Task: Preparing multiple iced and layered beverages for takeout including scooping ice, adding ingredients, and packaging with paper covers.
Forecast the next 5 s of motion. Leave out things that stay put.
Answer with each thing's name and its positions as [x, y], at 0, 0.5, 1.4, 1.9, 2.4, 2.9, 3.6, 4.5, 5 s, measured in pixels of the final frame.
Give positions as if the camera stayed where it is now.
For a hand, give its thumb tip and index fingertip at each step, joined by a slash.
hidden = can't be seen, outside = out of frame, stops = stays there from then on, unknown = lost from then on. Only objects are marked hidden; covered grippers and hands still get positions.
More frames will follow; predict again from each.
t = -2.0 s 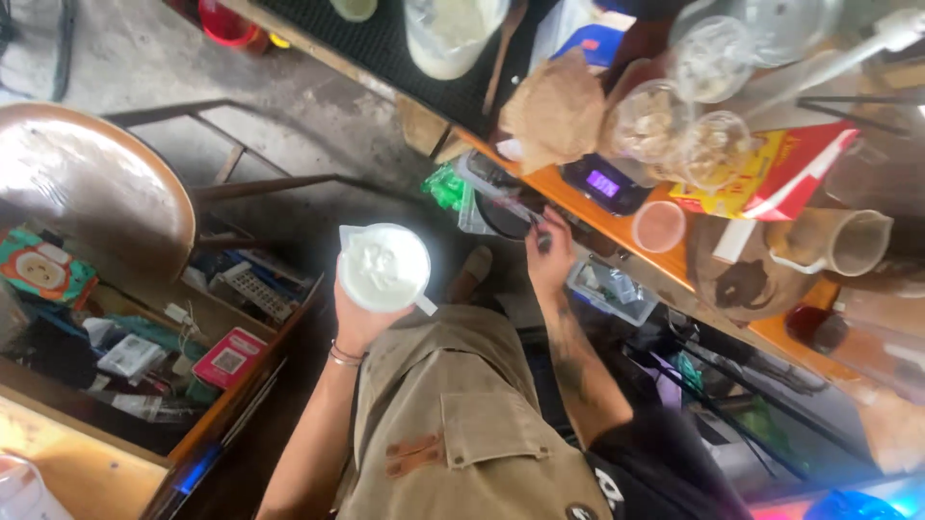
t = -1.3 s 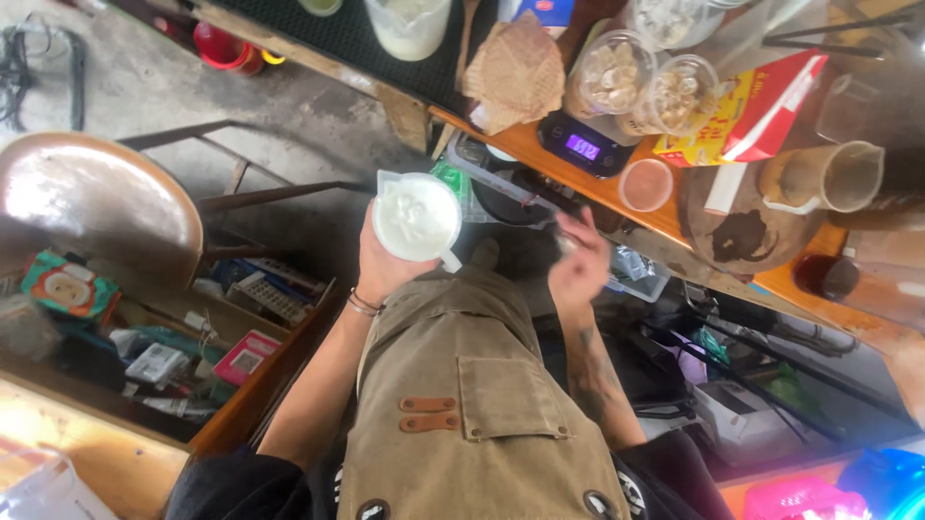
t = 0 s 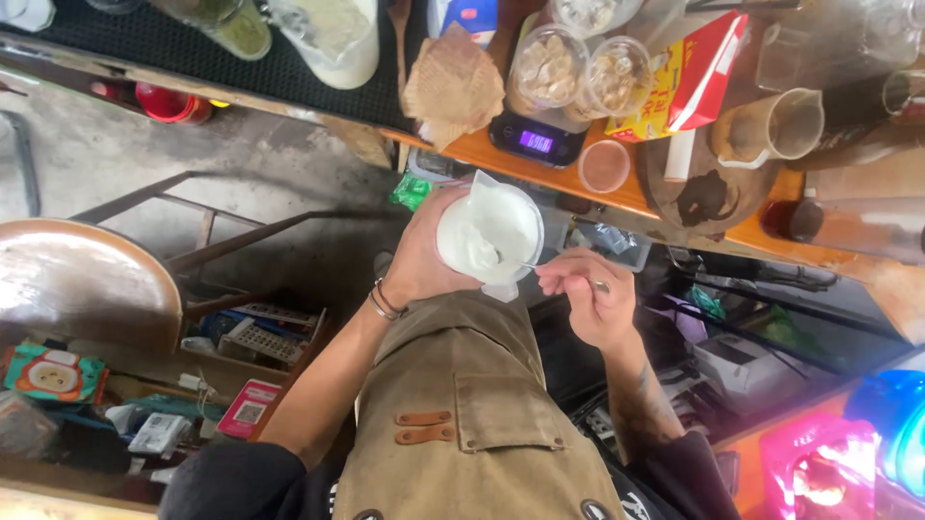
plastic pitcher of white cream: [490, 234] [546, 190] [547, 188] [550, 175] [534, 189] [530, 197] [554, 190] [596, 185] [587, 188]
long metal spoon: [532, 269] [656, 156] [617, 171] [607, 204] [618, 109] [611, 111] [633, 188] [719, 143] [689, 136]
left hand: [486, 279]/[474, 192] [554, 231]/[523, 151] [561, 224]/[525, 145] [552, 222]/[523, 139] [546, 229]/[510, 158] [543, 232]/[501, 164] [557, 226]/[530, 148] [589, 225]/[568, 152] [586, 227]/[558, 154]
right hand: [570, 272]/[547, 269] [725, 143]/[685, 155] [691, 206]/[661, 188] [662, 191]/[627, 206] [654, 131]/[647, 130] [635, 137]/[629, 118] [681, 209]/[666, 189] [790, 150]/[743, 156] [696, 154]/[700, 141]

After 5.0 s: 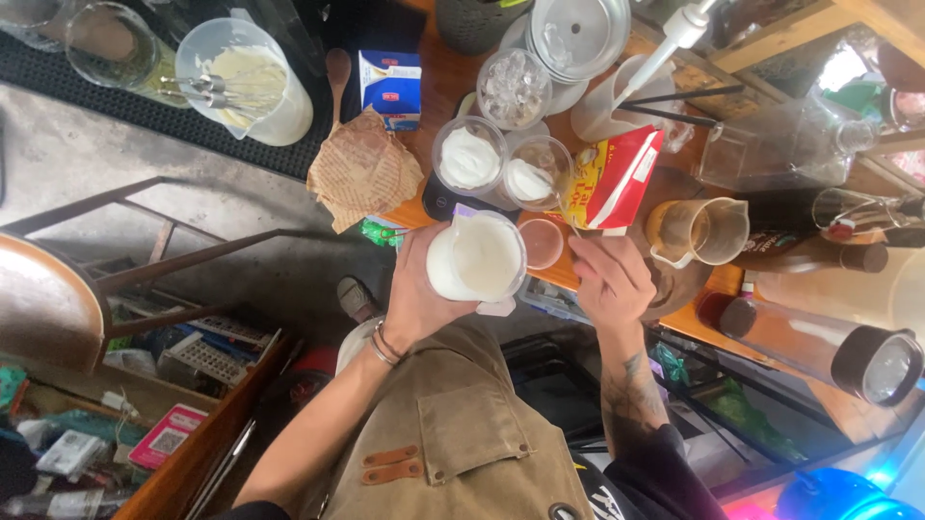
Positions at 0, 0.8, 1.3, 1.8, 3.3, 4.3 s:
plastic pitcher of white cream: [477, 259] [491, 252] [485, 250] [480, 251] [443, 257] [441, 264]
long metal spoon: [569, 224] [551, 285] [582, 207] [579, 210] [575, 206] [539, 206]
left hand: [477, 295]/[448, 223] [492, 288]/[466, 212] [485, 288]/[457, 213] [482, 292]/[454, 217] [451, 290]/[404, 225] [448, 296]/[408, 228]
right hand: [576, 242]/[578, 231] [602, 275]/[571, 287] [606, 221]/[604, 223] [596, 229]/[597, 219] [608, 236]/[579, 241] [553, 251]/[549, 230]

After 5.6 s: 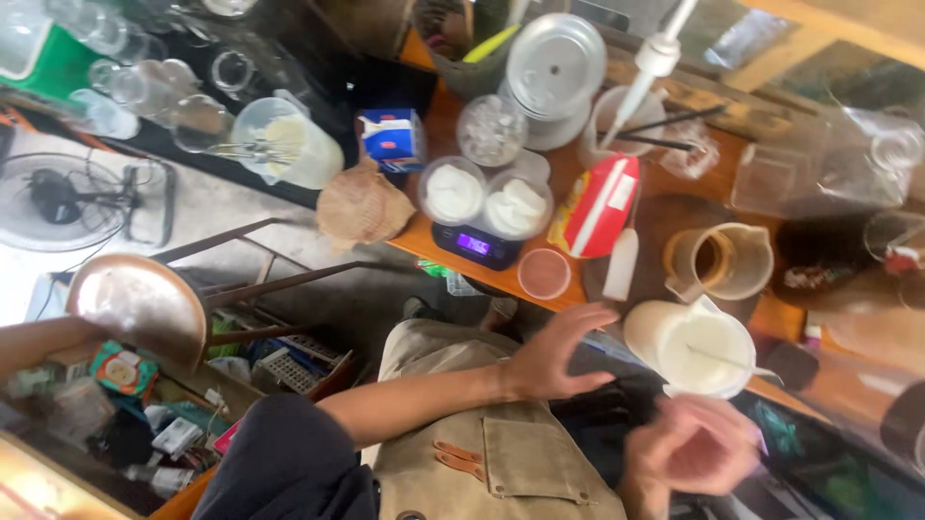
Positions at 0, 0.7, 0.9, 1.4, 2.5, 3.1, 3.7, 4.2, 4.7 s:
clear cup of iced orange tea: [491, 130] [491, 130] [491, 130] [513, 101] [567, 356] [570, 393] [573, 352] [560, 300] [552, 291]
plastic jar of red fruit syrup: hidden hidden hidden hidden hidden [425, 217] [425, 217] [358, 218] [304, 219]
round translucent plastic lid: [543, 273] [543, 273] [543, 273] [543, 273] [543, 273] [605, 282] [623, 276] stops
left hand: [608, 381]/[612, 315] [242, 265]/[234, 261] [178, 220]/[174, 213] [174, 199]/[171, 185] [489, 322]/[506, 281] [605, 311]/[624, 260] [567, 346]/[585, 316] [343, 267]/[309, 239] [357, 247]/[318, 183]
right hand: [644, 435]/[664, 423] [393, 153]/[398, 150] [426, 115]/[458, 103] [464, 99]/[523, 77] [531, 362]/[594, 328] [563, 405]/[617, 380] [558, 353]/[622, 327] [501, 298]/[573, 280] [313, 254]/[297, 248]

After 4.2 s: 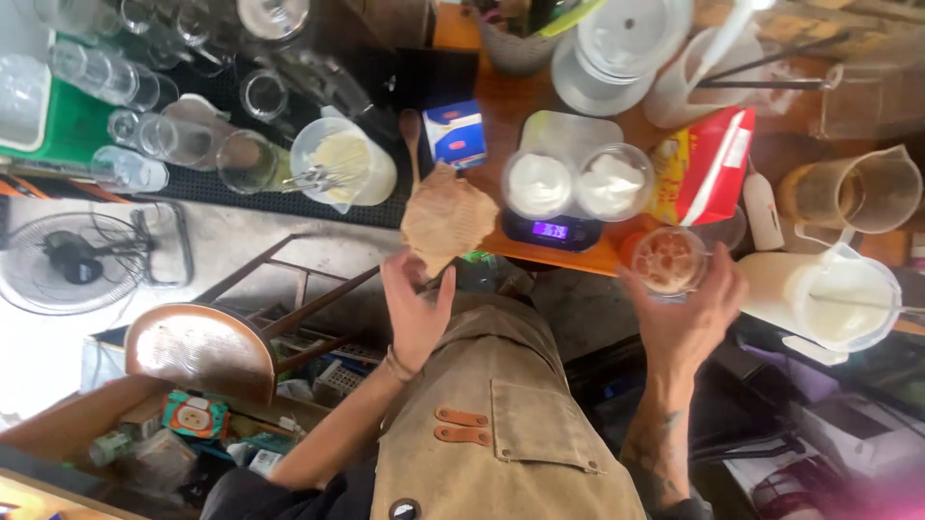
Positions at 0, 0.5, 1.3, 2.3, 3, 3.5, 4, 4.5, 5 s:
brown printed paper cover: [448, 218] [456, 211] [422, 204] [419, 174] stops
plastic jar of red fruit syrup: [484, 224] [419, 235] [296, 287] [281, 308] [433, 311] [452, 300] [497, 300] [538, 342] [581, 346]
pair of black chopsticks: [766, 72] [766, 72] [766, 72] [766, 72] [771, 44] [800, 58] [786, 397] [550, 351] [629, 389]
left hand: [452, 272]/[416, 252] [458, 250]/[411, 195] [366, 311]/[326, 263] [351, 319]/[313, 268] [472, 329]/[456, 260] [482, 322]/[465, 257] [509, 323]/[509, 257] [534, 354]/[552, 300] [561, 361]/[579, 301]
right hand: [622, 272]/[704, 243] [429, 266]/[421, 264] [401, 231]/[407, 225] [848, 95]/[874, 86] [783, 14]/[782, 20] [871, 12]/[867, 15] [779, 415]/[771, 377] [529, 347]/[544, 326] [637, 395]/[639, 383]

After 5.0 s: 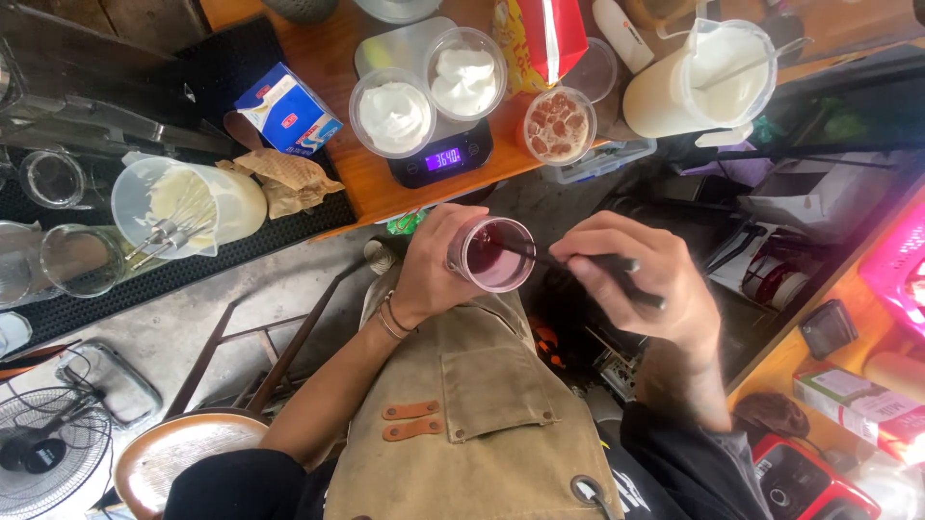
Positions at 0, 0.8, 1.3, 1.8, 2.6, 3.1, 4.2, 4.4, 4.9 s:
brown printed paper cover: [289, 181] [289, 181] [289, 181] [289, 181] [289, 181] [289, 181] [289, 181] [289, 181] [299, 165]
plastic jar of red fruit syrup: [494, 253] [579, 213] [581, 205] [579, 199] [563, 197] [500, 226] [304, 299] [290, 303] [289, 277]
pair of black chopsticks: [571, 266] [648, 218] [664, 211] [656, 205] [693, 149] [751, 127] hidden hidden hidden
left hand: [503, 278]/[485, 214] [581, 239]/[570, 170] [591, 227]/[573, 160] [586, 216]/[571, 155] [575, 226]/[556, 164] [529, 247]/[500, 191] [342, 299]/[273, 271] [333, 304]/[269, 275] [326, 284]/[266, 256]
right hand: [569, 267]/[563, 254] [677, 197]/[658, 198] [691, 193]/[680, 191] [671, 190]/[660, 191] [765, 129]/[741, 133] [850, 89]/[808, 102] [469, 148]/[468, 146] [354, 233]/[355, 214] [310, 189]/[306, 179]

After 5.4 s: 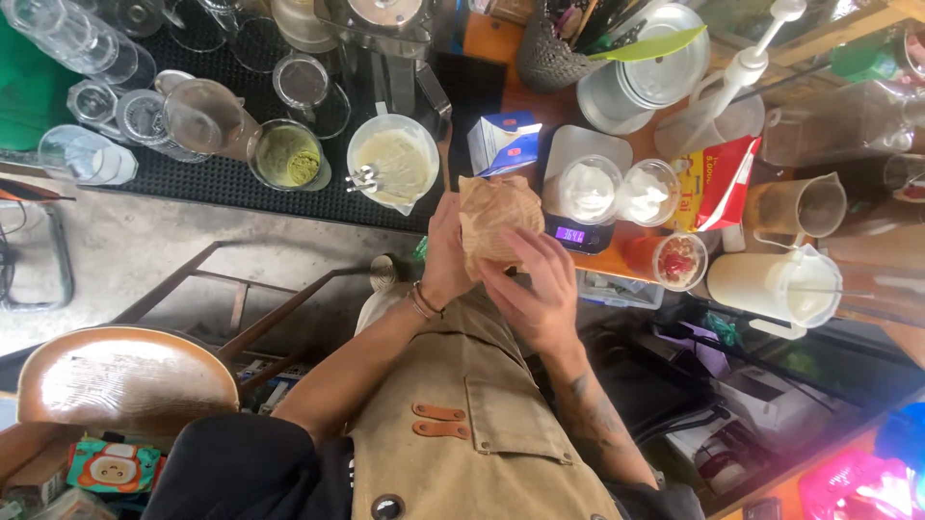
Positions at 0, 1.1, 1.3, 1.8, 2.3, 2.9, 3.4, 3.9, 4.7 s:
brown printed paper cover: [499, 220] [485, 237] [472, 265] [473, 319] [478, 310] [490, 265] [476, 236] [459, 209] [457, 229]
plastic jar of red fruit syrup: [488, 246] hidden hidden [487, 322] [494, 302] [504, 272] [494, 246] [494, 224] [484, 237]
round translucent plastic lid: hidden hidden hidden hidden hidden [547, 273] [501, 241] [514, 216] [508, 229]
left hand: [509, 246]/[492, 200] [534, 269]/[548, 247] [503, 277]/[521, 259] [463, 276]/[509, 290] [466, 279]/[512, 279] [525, 304]/[523, 236] [505, 261]/[501, 205] [471, 218]/[522, 201] [500, 265]/[487, 204]
right hand: [489, 272]/[485, 263] [688, 282]/[704, 274] [747, 296]/[755, 275] [710, 267]/[717, 219] [744, 274]/[764, 214] [529, 308]/[555, 252] [472, 256]/[480, 212] [482, 215]/[528, 179] [478, 240]/[497, 187]

